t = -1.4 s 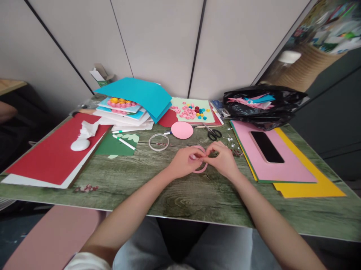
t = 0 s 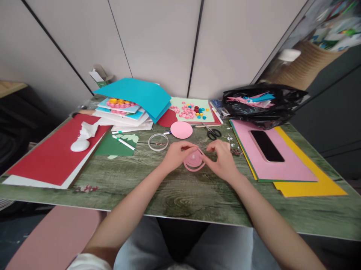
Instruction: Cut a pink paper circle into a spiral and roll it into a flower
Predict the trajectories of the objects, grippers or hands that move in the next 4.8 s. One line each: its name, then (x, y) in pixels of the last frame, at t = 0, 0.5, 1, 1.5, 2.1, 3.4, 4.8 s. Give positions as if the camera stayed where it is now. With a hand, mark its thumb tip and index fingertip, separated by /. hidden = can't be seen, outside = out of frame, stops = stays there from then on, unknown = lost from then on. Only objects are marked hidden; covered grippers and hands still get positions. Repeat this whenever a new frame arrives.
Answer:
left hand: (197, 149)/(199, 148) (199, 153)/(204, 152) (200, 155)/(206, 152) (199, 159)/(204, 138) (202, 158)/(199, 137) (203, 159)/(201, 142) (201, 154)/(197, 141)
right hand: (201, 155)/(208, 152) (202, 153)/(206, 153) (203, 153)/(207, 154) (202, 153)/(202, 151) (201, 155)/(203, 157) (200, 156)/(198, 154) (201, 154)/(194, 152)

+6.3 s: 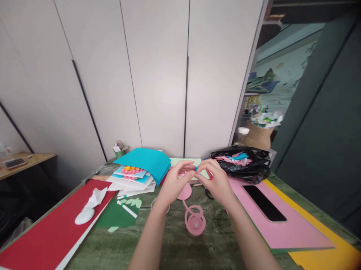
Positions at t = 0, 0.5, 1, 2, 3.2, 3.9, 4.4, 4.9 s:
left hand: (195, 173)/(195, 164) (203, 177)/(201, 168) (201, 175)/(195, 160) (203, 184)/(202, 167) (200, 179)/(196, 161) (200, 177)/(196, 161) (198, 174)/(194, 158) (192, 166)/(193, 158)
right hand: (196, 174)/(198, 176) (200, 176)/(201, 179) (200, 174)/(193, 171) (198, 179)/(202, 182) (200, 175)/(199, 177) (200, 176)/(199, 177) (200, 175)/(189, 169) (199, 176)/(197, 176)

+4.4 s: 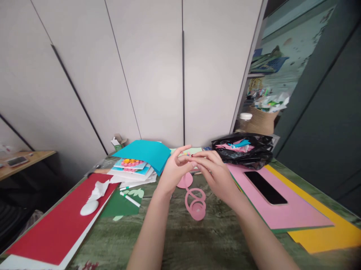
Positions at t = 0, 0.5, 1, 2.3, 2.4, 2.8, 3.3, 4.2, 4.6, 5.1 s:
left hand: (197, 163)/(192, 147) (190, 155)/(191, 147) (203, 172)/(202, 154) (199, 166)/(192, 147) (200, 167)/(195, 149) (196, 160)/(196, 150) (204, 173)/(202, 153) (199, 167)/(195, 150) (200, 163)/(201, 152) (208, 173)/(205, 154)
right hand: (199, 164)/(187, 159) (198, 165)/(196, 165) (198, 167)/(205, 172) (198, 165)/(189, 162) (198, 165)/(191, 164) (197, 166)/(199, 169) (200, 168)/(205, 173) (199, 165)/(189, 162) (199, 164)/(201, 168) (202, 167)/(207, 172)

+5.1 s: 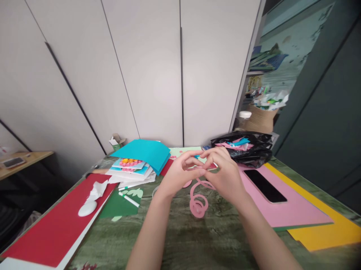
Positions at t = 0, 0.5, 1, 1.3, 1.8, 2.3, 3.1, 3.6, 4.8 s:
left hand: (207, 172)/(204, 153) (201, 167)/(197, 149) (206, 168)/(201, 150) (208, 171)/(206, 151) (204, 167)/(199, 148) (203, 166)/(199, 147) (209, 177)/(206, 152) (203, 168)/(195, 144) (207, 174)/(203, 150)
right hand: (202, 167)/(207, 171) (200, 167)/(192, 164) (204, 166)/(194, 165) (205, 166)/(205, 170) (203, 166)/(201, 165) (202, 165)/(191, 160) (204, 167)/(208, 173) (201, 169)/(197, 165) (203, 168)/(207, 172)

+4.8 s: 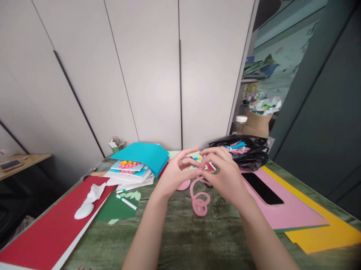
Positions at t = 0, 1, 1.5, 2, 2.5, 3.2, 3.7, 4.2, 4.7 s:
pink paper spiral: (200, 198) (195, 195) (201, 204) (196, 201) (192, 201) (201, 199) (197, 198) (190, 193) (198, 195)
left hand: (203, 172)/(199, 150) (199, 170)/(196, 150) (200, 170)/(198, 150) (202, 171)/(198, 150) (200, 171)/(195, 147) (204, 175)/(202, 152) (198, 167)/(196, 148) (198, 169)/(194, 150) (193, 160)/(197, 151)
right hand: (199, 167)/(203, 170) (198, 167)/(196, 169) (197, 168)/(202, 171) (198, 167)/(198, 169) (197, 169)/(188, 164) (198, 168)/(204, 173) (196, 166)/(193, 162) (195, 168)/(188, 165) (192, 171)/(202, 174)

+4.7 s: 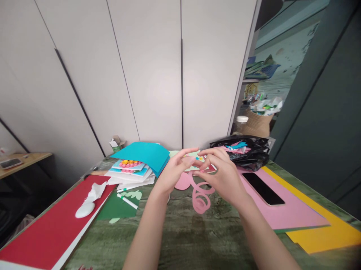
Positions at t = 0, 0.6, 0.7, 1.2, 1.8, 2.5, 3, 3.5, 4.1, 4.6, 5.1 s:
pink paper spiral: (201, 194) (198, 201) (195, 195) (193, 191) (202, 193) (196, 193) (205, 194) (205, 195) (206, 189) (206, 193) (194, 191)
left hand: (196, 159)/(199, 150) (202, 169)/(200, 150) (200, 167)/(196, 149) (199, 166)/(196, 148) (204, 172)/(203, 152) (200, 168)/(198, 148) (202, 172)/(201, 150) (200, 169)/(199, 148) (204, 175)/(202, 150) (205, 176)/(204, 153) (200, 172)/(199, 151)
right hand: (195, 170)/(205, 173) (198, 166)/(198, 167) (197, 166)/(192, 163) (197, 165)/(189, 162) (200, 167)/(207, 171) (200, 167)/(193, 162) (201, 166)/(201, 169) (200, 166)/(198, 166) (200, 167)/(197, 170) (201, 168)/(204, 173) (201, 170)/(195, 168)

